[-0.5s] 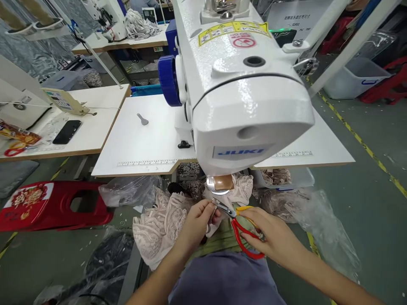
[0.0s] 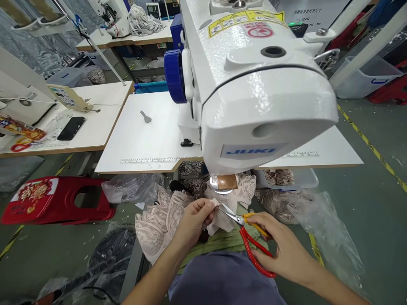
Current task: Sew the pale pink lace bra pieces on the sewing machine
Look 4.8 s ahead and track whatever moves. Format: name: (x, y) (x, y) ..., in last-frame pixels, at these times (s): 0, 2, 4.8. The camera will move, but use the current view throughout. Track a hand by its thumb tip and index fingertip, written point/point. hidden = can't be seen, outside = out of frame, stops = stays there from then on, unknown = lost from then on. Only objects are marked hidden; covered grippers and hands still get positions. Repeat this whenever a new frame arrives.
red and yellow handled scissors: (250, 232) (282, 140) (282, 140)
pale pink lace bra: (224, 212) (222, 208) (211, 200)
left hand: (216, 201)/(214, 214) (239, 225)/(220, 203) (222, 206)/(218, 186)
right hand: (254, 245)/(243, 223) (244, 187)/(245, 194) (235, 164)/(229, 161)

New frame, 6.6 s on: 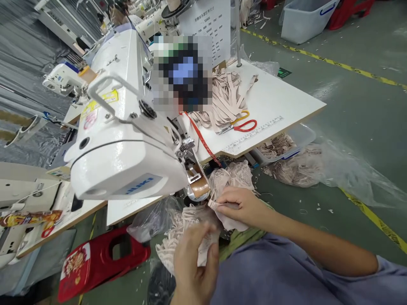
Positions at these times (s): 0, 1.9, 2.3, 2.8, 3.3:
pale pink lace bra: (219, 222) (161, 276) (157, 280) (146, 289) (222, 240)
left hand: (212, 241)/(214, 223) outside outside/(110, 303) outside (240, 255)/(230, 235)

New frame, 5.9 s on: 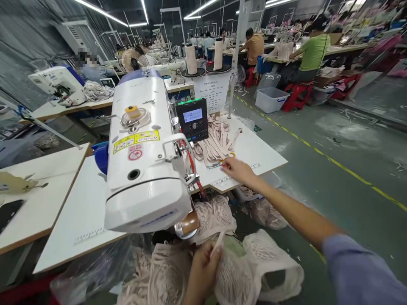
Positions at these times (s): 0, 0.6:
pale pink lace bra: (248, 267) (235, 256)
right hand: (223, 169)/(222, 172) (216, 149)/(220, 148)

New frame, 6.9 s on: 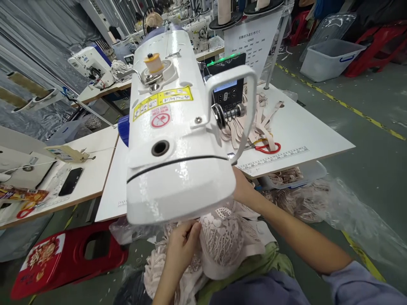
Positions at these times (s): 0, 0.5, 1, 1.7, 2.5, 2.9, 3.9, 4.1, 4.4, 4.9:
pale pink lace bra: (224, 237) (296, 246) (243, 238) (275, 256) (236, 257) (231, 271) (229, 266) (231, 262) (234, 255) (232, 255)
pale pink bra strap: hidden (276, 183) (270, 196) (259, 222) (231, 230) (220, 242) (221, 244) (222, 235) (224, 230) (228, 232)
left hand: (197, 220)/(199, 231) (292, 287)/(289, 297) (191, 225)/(193, 220) (253, 237)/(255, 231) (215, 243)/(223, 239) (214, 251)/(222, 254) (216, 235)/(220, 247) (216, 235)/(222, 238) (219, 241)/(224, 240) (221, 234)/(224, 232)

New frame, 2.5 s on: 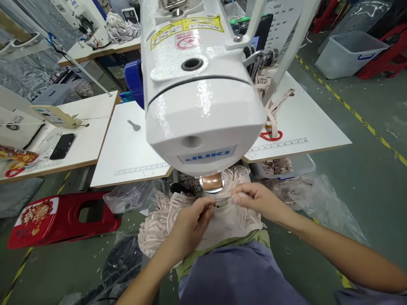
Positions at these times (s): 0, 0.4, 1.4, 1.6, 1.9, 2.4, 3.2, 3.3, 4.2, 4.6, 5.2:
pale pink lace bra: (228, 222) (222, 232) (221, 227) (223, 224) (227, 219) (225, 219) (222, 204) (223, 204) (220, 206) (233, 203) (237, 202)
pale pink bra strap: (225, 201) (215, 209) (216, 210) (217, 203) (220, 199) (224, 200) (213, 186) (215, 185) hidden hidden hidden
left hand: (209, 210)/(216, 208) (209, 215)/(215, 219) (211, 203)/(214, 213) (211, 202)/(217, 206) (214, 206)/(220, 206) (217, 201)/(220, 200) (197, 194)/(210, 187) (196, 191)/(210, 188) (198, 191)/(213, 187) (205, 191)/(214, 180) (206, 194)/(214, 183)
right hand: (228, 202)/(228, 206) (219, 228)/(216, 234) (218, 213)/(213, 217) (221, 202)/(218, 208) (224, 196)/(222, 203) (224, 202)/(220, 208) (220, 181)/(230, 186) (220, 180)/(230, 183) (222, 188)/(219, 173) (218, 173)/(208, 166) (219, 170)/(206, 163)

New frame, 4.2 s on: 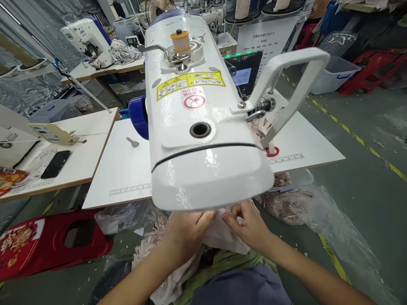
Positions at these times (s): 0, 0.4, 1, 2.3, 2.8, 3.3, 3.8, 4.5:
red and yellow handled scissors: (271, 151) (271, 151) (271, 151) (271, 151) (271, 151) (271, 151) (271, 151) (265, 193)
pale pink lace bra: (223, 232) (237, 230) (241, 229) (218, 258) (217, 242) (219, 245) (232, 242) (230, 250)
pale pink bra strap: hidden hidden hidden (215, 228) (204, 226) (199, 227) (202, 221) (206, 224)
left hand: (199, 215)/(214, 210) (206, 216)/(215, 203) (207, 219)/(216, 206) (195, 230)/(200, 240) (192, 227)/(195, 233) (195, 232)/(203, 232) (205, 225)/(203, 240) (206, 227)/(209, 235)
right hand: (224, 211)/(220, 194) (220, 194)/(208, 187) (221, 191)/(207, 185) (206, 272)/(208, 264) (196, 235)/(195, 234) (202, 229)/(197, 221) (247, 172)/(236, 167) (263, 191)/(260, 182)

